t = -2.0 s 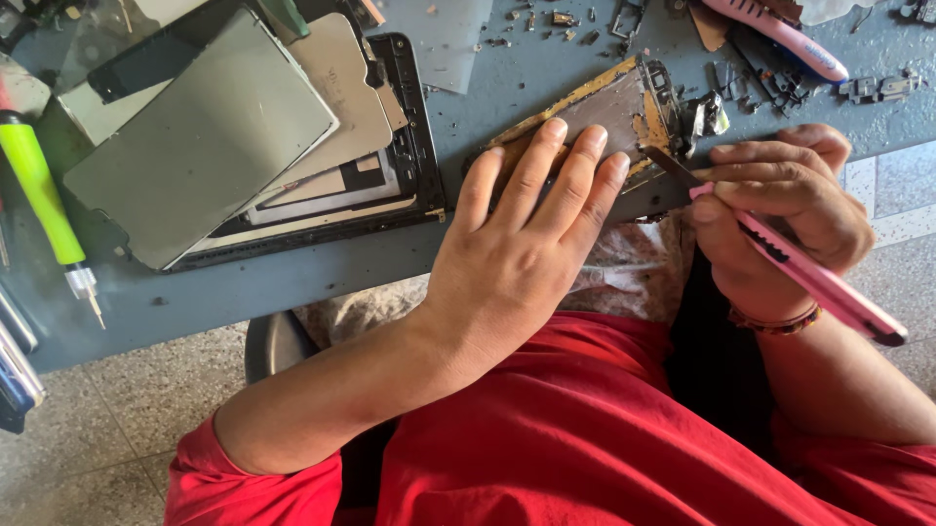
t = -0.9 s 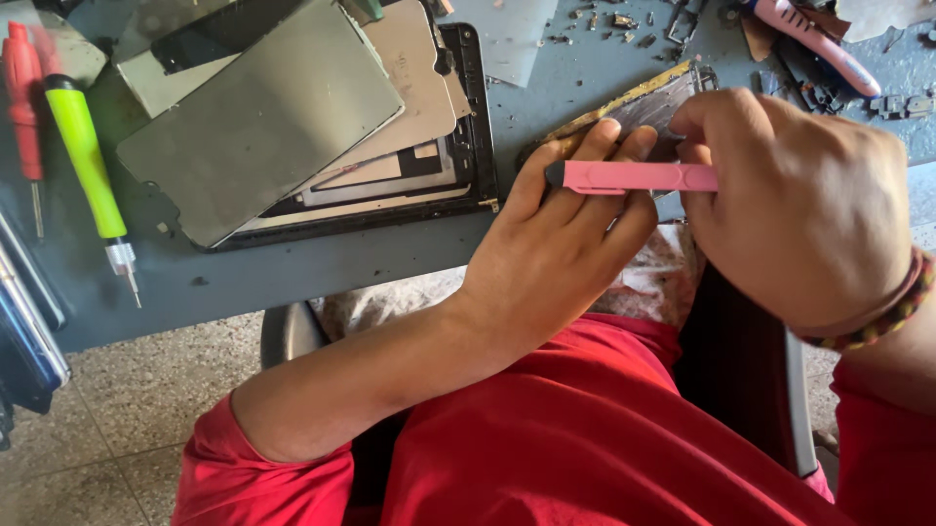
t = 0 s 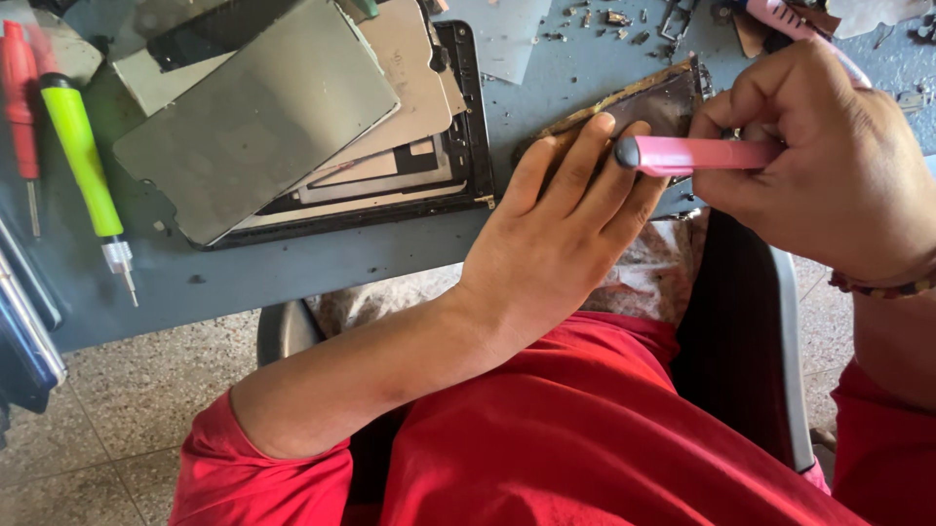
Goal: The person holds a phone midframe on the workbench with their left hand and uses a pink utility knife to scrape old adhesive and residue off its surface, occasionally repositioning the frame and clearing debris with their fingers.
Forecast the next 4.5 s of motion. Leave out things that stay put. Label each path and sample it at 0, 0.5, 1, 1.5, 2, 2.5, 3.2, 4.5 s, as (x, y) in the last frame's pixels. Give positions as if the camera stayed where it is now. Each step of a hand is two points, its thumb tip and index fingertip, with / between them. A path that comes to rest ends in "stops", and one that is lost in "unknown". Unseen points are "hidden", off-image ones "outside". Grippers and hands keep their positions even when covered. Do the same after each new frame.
pink utility knife: (709, 153) (783, 196) (915, 177) (880, 256) (801, 295) (810, 280) (811, 272) (819, 259)
phone midframe with yellow adhesive: (622, 131) (621, 132) (619, 136) (612, 150) stops
left hand: (615, 226)/(653, 161) (614, 219)/(656, 146) (610, 217)/(650, 155) (614, 228)/(639, 175) stops
right hand: (688, 165)/(746, 107) (730, 158)/(767, 114) (853, 138)/(841, 125) (929, 230)/(890, 210) (701, 241)/(727, 243) (690, 250)/(727, 242) (685, 224)/(724, 228) (688, 214)/(729, 221)

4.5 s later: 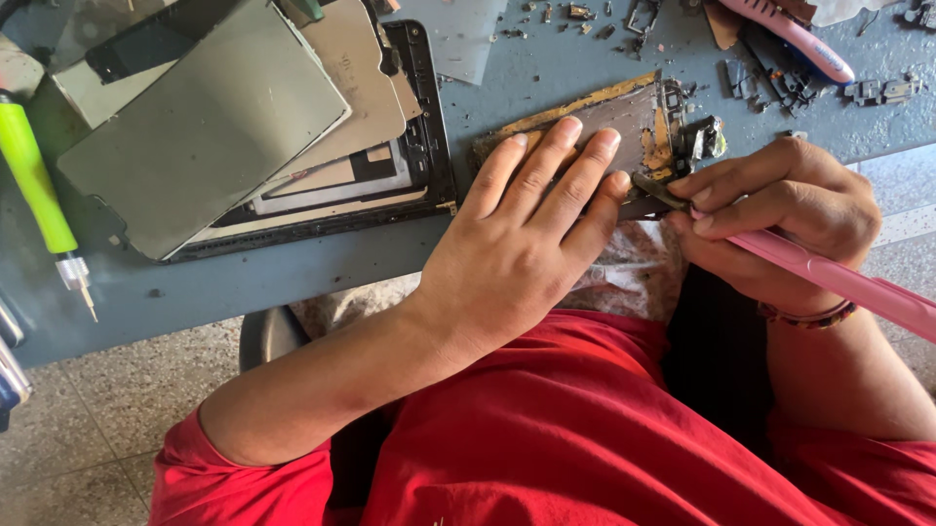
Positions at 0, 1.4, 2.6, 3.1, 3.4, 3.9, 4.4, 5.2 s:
pink utility knife: (801, 263) (820, 227) (716, 229) (662, 223) (662, 218) (671, 202) (690, 199) (686, 210)
left hand: (594, 224)/(611, 178) (586, 218)/(604, 174) (591, 211)/(590, 187) (592, 209)/(587, 193) (591, 210)/(582, 201) (589, 216)/(589, 199) (587, 231)/(599, 188) (600, 221)/(616, 175)
right hand: (669, 215)/(709, 223) (724, 206)/(762, 205) (685, 204)/(678, 152) (691, 193)/(653, 147) (695, 175)/(658, 140) (671, 191)/(664, 147) (691, 181)/(652, 146) (701, 188)/(644, 157)

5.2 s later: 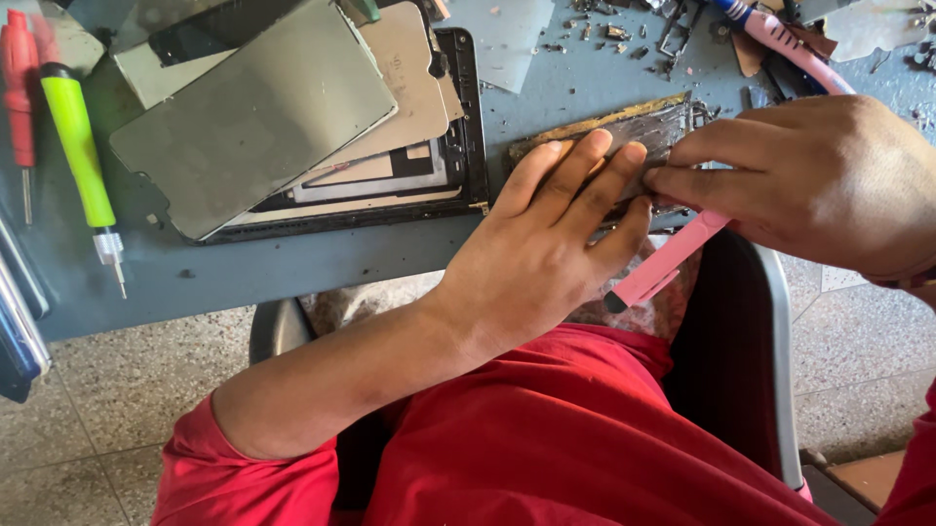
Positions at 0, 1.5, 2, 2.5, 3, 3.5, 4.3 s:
pink utility knife: (699, 231) (703, 201) (864, 117) (877, 177) (871, 205) (873, 173) (767, 305)
right hand: (713, 211)/(661, 177) (689, 161)/(703, 135) (793, 126)/(805, 110) (888, 174)/(868, 152) (916, 176)/(852, 180) (846, 215)/(842, 177) (682, 242)/(715, 249)

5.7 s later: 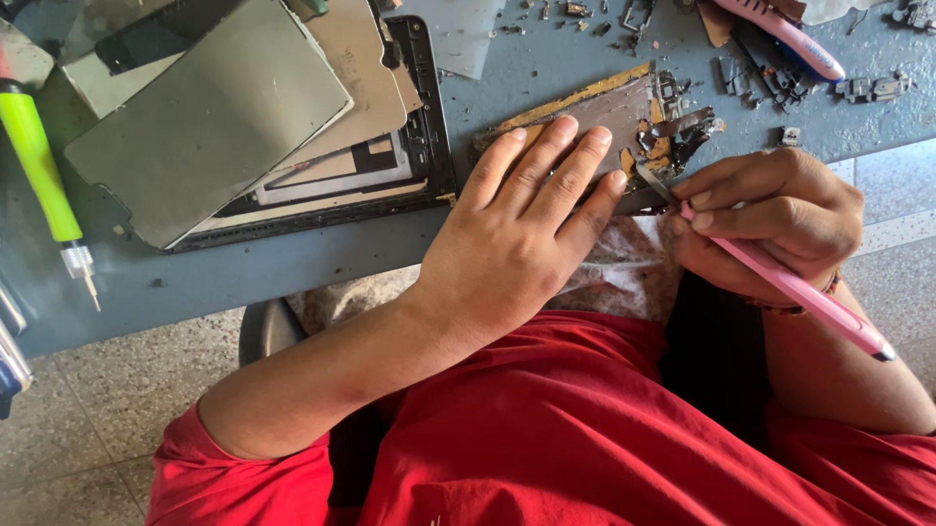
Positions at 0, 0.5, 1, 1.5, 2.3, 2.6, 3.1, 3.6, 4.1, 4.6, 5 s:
pink utility knife: (768, 266) (778, 261) (798, 256) (815, 240) (747, 168) (773, 161) (729, 172) (725, 180) (826, 176) (836, 198) (848, 219)
right hand: (673, 214)/(704, 218) (682, 211)/(712, 218) (684, 202)/(722, 205) (706, 191)/(741, 193) (656, 177)/(689, 108) (709, 128)/(731, 102) (683, 138)/(688, 124) (655, 153)/(682, 118) (818, 115)/(796, 87) (771, 111)/(797, 102) (765, 145)/(775, 134)

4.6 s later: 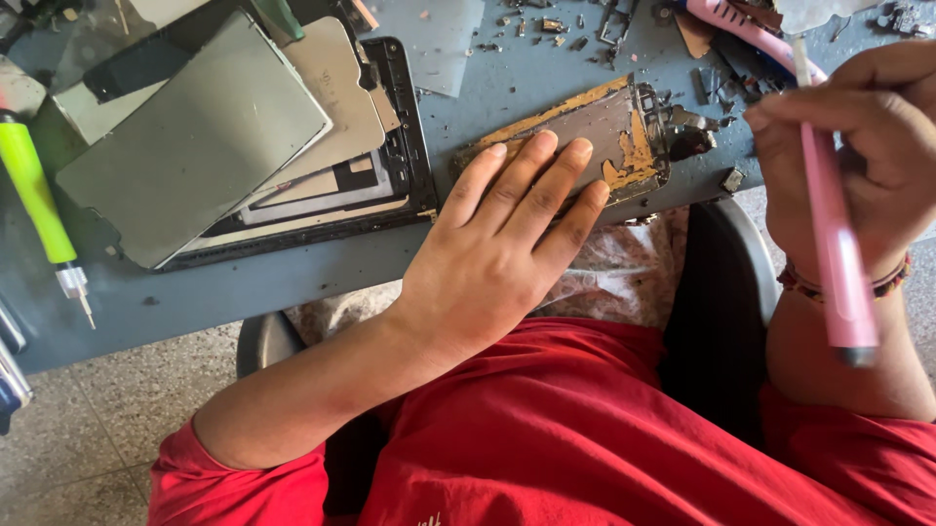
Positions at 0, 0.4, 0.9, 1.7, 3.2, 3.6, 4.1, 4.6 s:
pink utility knife: (826, 205) (839, 226) (788, 269) (775, 260) (781, 252) (787, 253) (801, 251) (789, 254)
right hand: (759, 118)/(785, 109) (754, 153)/(763, 142) (663, 222)/(694, 216) (648, 217)/(686, 218) (649, 208)/(688, 208) (654, 205)/(692, 208) (661, 203)/(695, 205) (656, 209)/(692, 212)

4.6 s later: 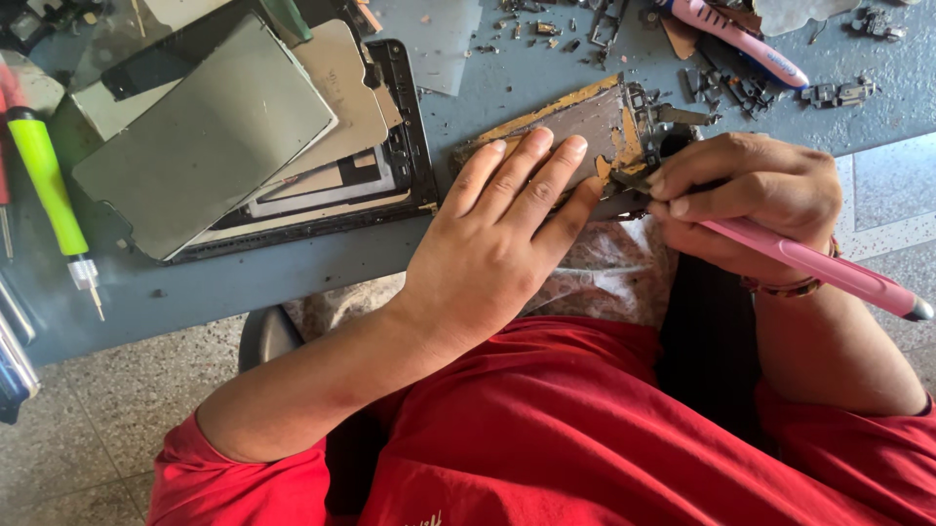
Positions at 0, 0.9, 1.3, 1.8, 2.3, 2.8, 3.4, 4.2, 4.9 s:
pink utility knife: (775, 247) (761, 244) (763, 243) (792, 241) (683, 219) (657, 204) (680, 210) (759, 148) (775, 239)
right hand: (648, 206)/(683, 208) (638, 209)/(670, 204) (644, 204)/(676, 206) (692, 147)/(695, 127) (612, 176)/(620, 147) (615, 158)/(628, 142) (618, 188)/(624, 138) (734, 85)/(715, 71) (691, 188)/(711, 185)

